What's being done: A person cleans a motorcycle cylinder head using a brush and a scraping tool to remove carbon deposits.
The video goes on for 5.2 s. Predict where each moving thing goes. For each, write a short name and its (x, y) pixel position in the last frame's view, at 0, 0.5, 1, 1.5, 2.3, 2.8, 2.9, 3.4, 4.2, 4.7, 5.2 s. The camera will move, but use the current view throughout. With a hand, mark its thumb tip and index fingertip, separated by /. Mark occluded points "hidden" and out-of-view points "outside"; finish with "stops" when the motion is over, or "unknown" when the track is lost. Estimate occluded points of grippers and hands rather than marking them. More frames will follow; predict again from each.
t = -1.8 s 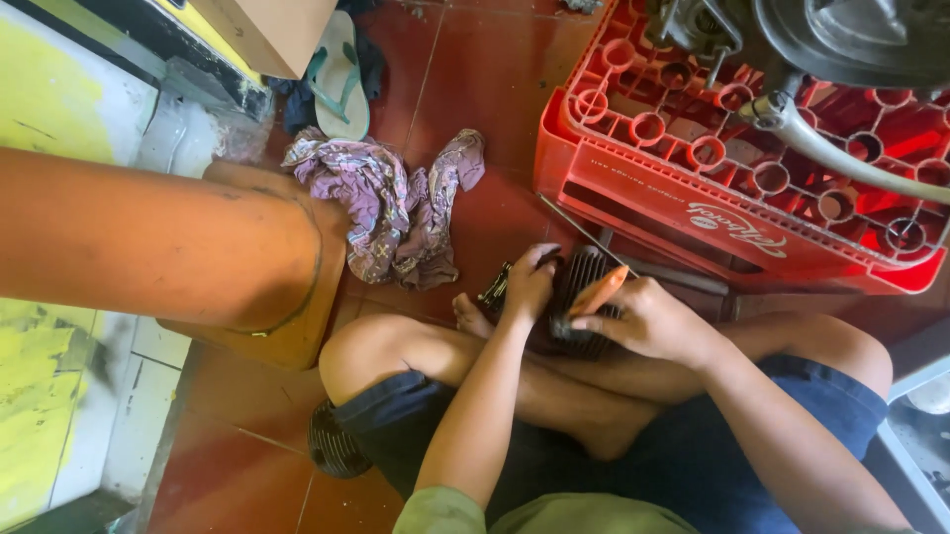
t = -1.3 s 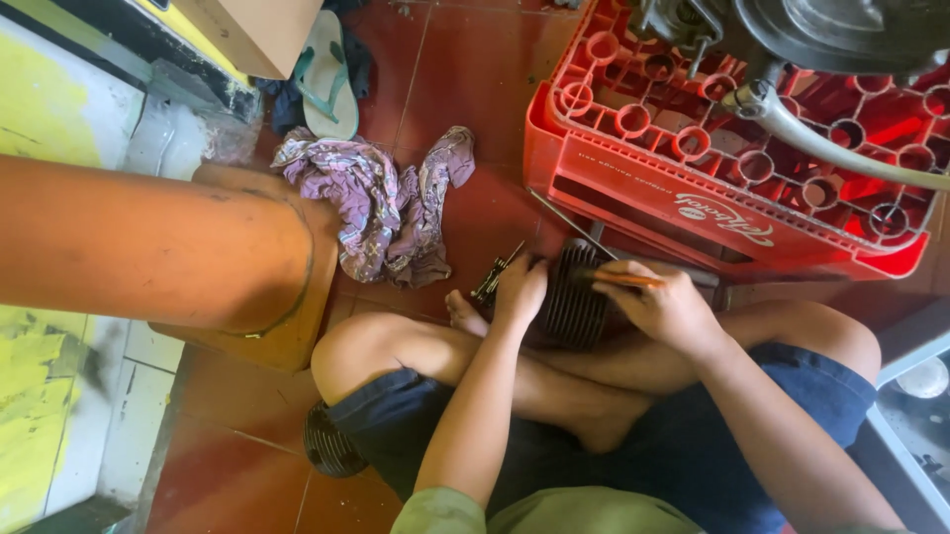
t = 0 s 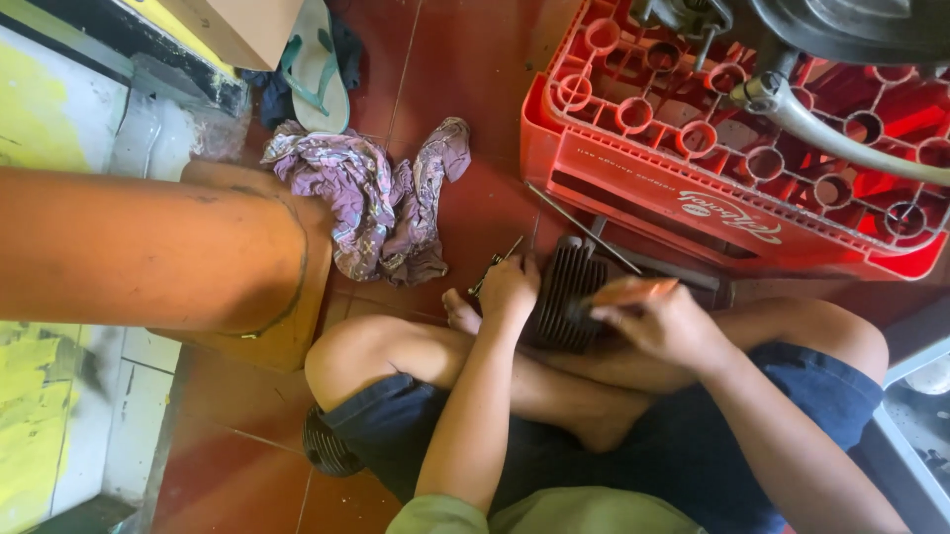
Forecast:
orange-handled paintbrush: (623, 297) (627, 278) (608, 316) (636, 268) (623, 260) (655, 267) (656, 270) (652, 273) (627, 313) (614, 342) (659, 288)
left hand: (530, 258)/(524, 268) (564, 264)/(549, 256) (532, 250)/(532, 239) (547, 246)/(531, 239) (578, 290)/(530, 229) (568, 268)/(542, 237) (565, 263)/(543, 235) (555, 248)/(548, 237) (553, 244)/(545, 243) (551, 256)/(540, 233) (580, 271)/(544, 230)
right hand: (599, 316)/(595, 309) (612, 291)/(612, 281) (582, 329)/(581, 317) (606, 271)/(614, 258) (590, 272)/(596, 276) (626, 278)/(628, 282) (628, 282)/(633, 288) (625, 290)/(630, 286) (597, 324)/(605, 303) (597, 348)/(597, 339) (631, 288)/(639, 283)

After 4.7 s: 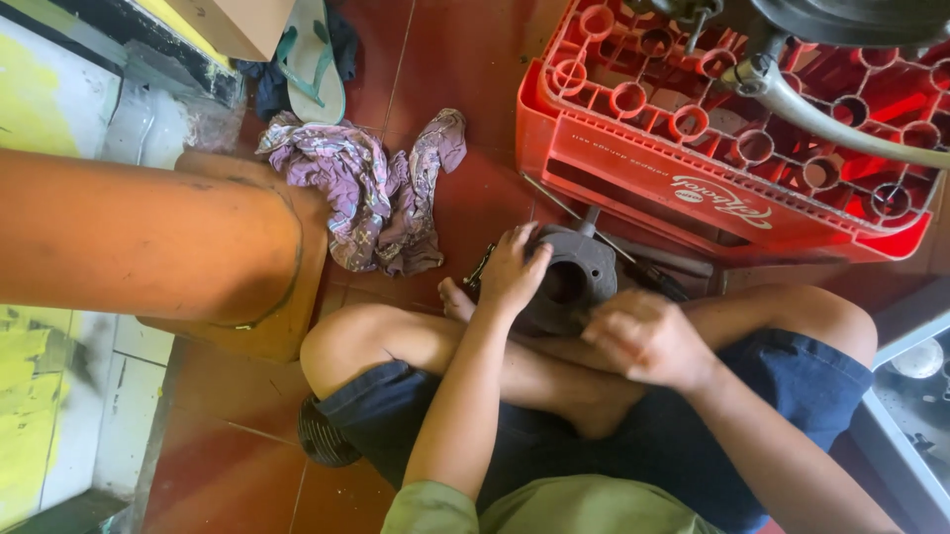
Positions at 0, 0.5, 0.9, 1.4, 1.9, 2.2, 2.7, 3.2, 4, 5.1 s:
orange-handled paintbrush: (612, 332) (656, 278) (658, 294) (601, 354) (654, 297) (626, 334) (657, 279) (661, 292) (630, 325) (627, 318)
left hand: (548, 249)/(537, 226) (577, 263)/(540, 223) (550, 272)/(571, 206) (554, 275)/(530, 239) (557, 274)/(546, 228) (559, 271)/(523, 226) (566, 267)/(536, 239) (559, 278)/(530, 227) (546, 262)/(535, 217) (559, 262)/(552, 222)
right hand: (595, 339)/(595, 329) (628, 279)/(636, 273) (620, 293)/(627, 284) (576, 346)/(581, 336) (612, 298)/(619, 295) (594, 330)/(595, 327) (617, 285)/(624, 276) (626, 285)/(633, 283) (595, 315)/(603, 312) (594, 309)/(597, 309)

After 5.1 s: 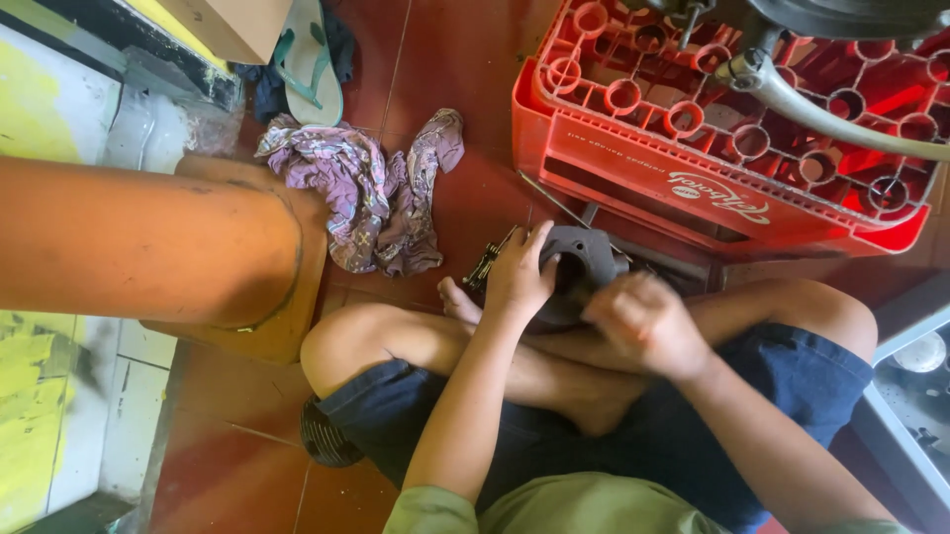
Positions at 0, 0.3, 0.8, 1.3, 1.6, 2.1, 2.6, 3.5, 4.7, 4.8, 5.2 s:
dark finned motorcycle cylinder: (568, 276) (566, 277) (564, 278) (564, 276) (565, 275) (557, 275) (570, 282) (563, 273) (546, 278) (542, 274) (540, 272)
orange-handled paintbrush: (625, 317) (669, 268) (618, 337) (671, 244) (673, 245) (691, 252) (702, 244) (674, 242) (622, 258) (636, 266) (630, 263)
left hand: (558, 262)/(551, 222) (552, 265)/(550, 227) (543, 266)/(534, 225) (548, 266)/(537, 226) (547, 266)/(536, 224) (595, 319)/(569, 246) (588, 340)/(576, 241) (547, 261)/(555, 231) (531, 226)/(524, 223) (520, 225)/(515, 224) (514, 222)/(514, 227)
right hand: (592, 309)/(595, 309) (624, 270)/(637, 265) (576, 339)/(579, 335) (640, 239)/(640, 248) (642, 247)/(653, 239) (641, 257)/(642, 246) (659, 248)/(666, 240) (633, 247)/(637, 230) (587, 269)/(595, 248) (614, 278)/(624, 264) (600, 271)/(611, 253)

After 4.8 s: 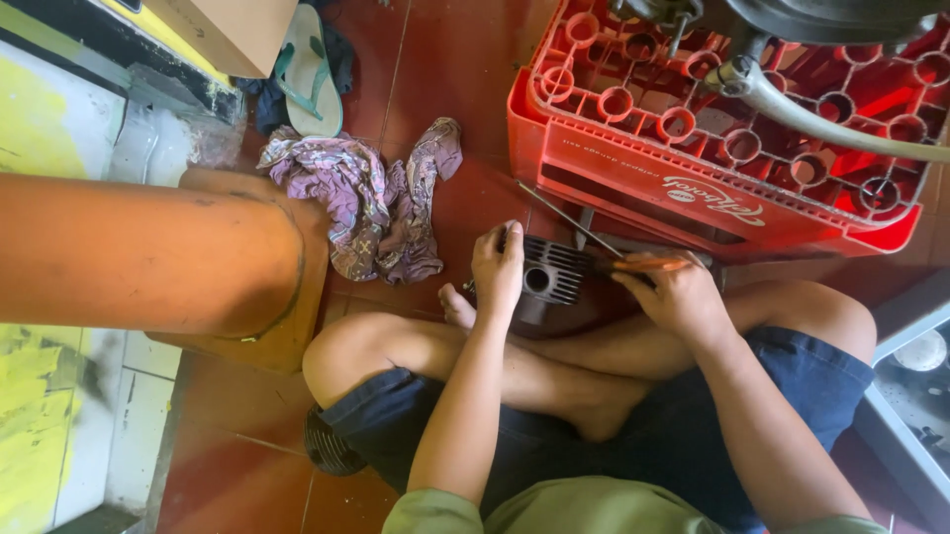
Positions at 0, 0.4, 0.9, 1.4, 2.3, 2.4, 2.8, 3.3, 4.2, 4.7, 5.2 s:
orange-handled paintbrush: (635, 266) (630, 263) (635, 268) (635, 272) (599, 257) (627, 263) (681, 240) (673, 241) (619, 271) (640, 251) (643, 261)
left hand: (521, 226)/(516, 226) (515, 224)/(515, 229) (528, 230)/(524, 229) (510, 221)/(511, 223) (531, 236)/(522, 226) (528, 234)/(522, 226) (521, 224)/(502, 235) (539, 223)/(527, 222) (538, 234)/(537, 240) (541, 239)/(526, 227) (539, 239)/(515, 227)
right hand: (614, 278)/(624, 264) (600, 271)/(610, 253) (611, 281)/(618, 262) (618, 287)/(626, 271) (572, 270)/(577, 250) (593, 281)/(600, 262) (643, 261)/(659, 262) (642, 259)/(653, 248) (588, 281)/(595, 266) (618, 267)/(629, 245) (616, 280)/(619, 264)

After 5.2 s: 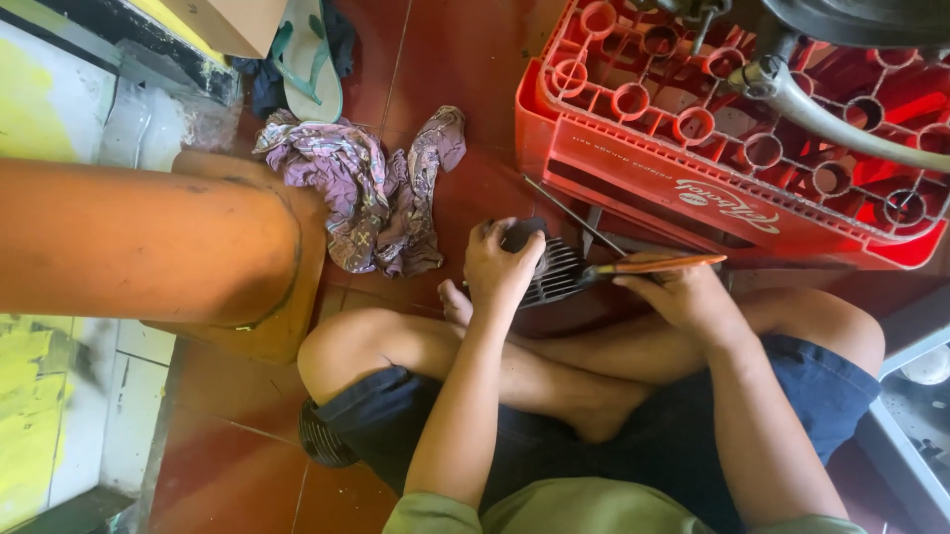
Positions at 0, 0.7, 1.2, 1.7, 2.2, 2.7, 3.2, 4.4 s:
dark finned motorcycle cylinder: (540, 266) (531, 261) (529, 264) (525, 261) (525, 266) (523, 266) (545, 270) (550, 282)
orange-handled paintbrush: (649, 266) (635, 270) (635, 273) (624, 270) (631, 266) (622, 272) (670, 252) (645, 272)
left hand: (542, 238)/(518, 224) (510, 223)/(500, 222) (495, 212)/(488, 218) (515, 219)/(487, 218) (530, 220)/(492, 201) (512, 213)/(516, 205) (525, 230)/(519, 231) (554, 237)/(535, 242)
right hand: (620, 284)/(624, 267) (612, 286)/(617, 267) (613, 292)/(619, 273) (602, 289)/(613, 274) (597, 278)/(606, 266) (588, 286)/(597, 278) (625, 252)/(633, 236) (600, 280)/(607, 271)

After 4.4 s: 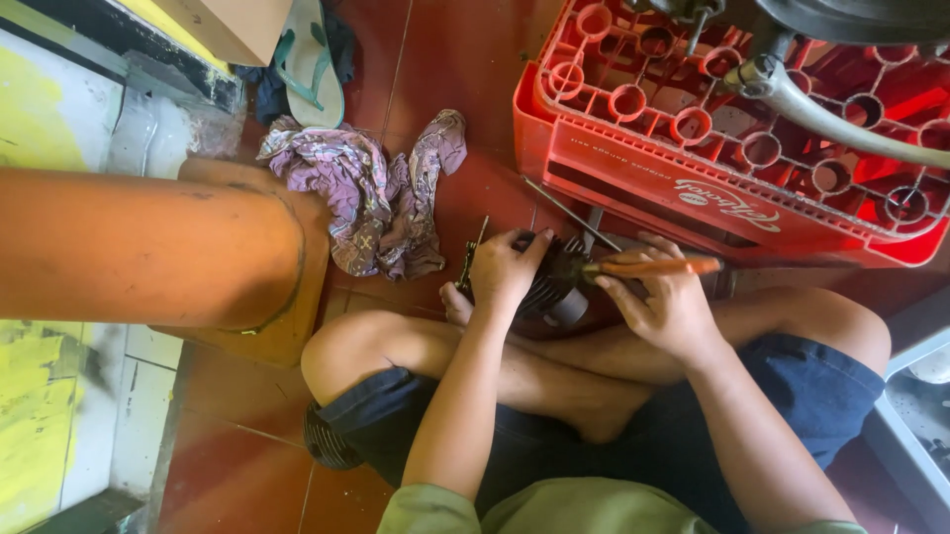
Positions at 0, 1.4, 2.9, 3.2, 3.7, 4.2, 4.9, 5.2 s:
dark finned motorcycle cylinder: (549, 280) (555, 275) (548, 269) (545, 269) (549, 267) (541, 268) (579, 288) (583, 286)
orange-handled paintbrush: (643, 268) (615, 270) (622, 280) (675, 241) (658, 262) (648, 258) (663, 266) (670, 261)
left hand: (553, 235)/(534, 240) (556, 233)/(544, 241) (552, 229)/(535, 235) (548, 226)/(536, 232) (543, 223)/(530, 230) (522, 224)/(512, 238) (535, 237)/(534, 250) (539, 247)/(541, 247)
right hand: (598, 277)/(606, 268) (579, 278)/(581, 263) (581, 286)/(590, 272) (634, 253)/(637, 250) (612, 248)/(634, 241) (619, 248)/(637, 247) (629, 255)/(634, 242) (635, 254)/(629, 245)

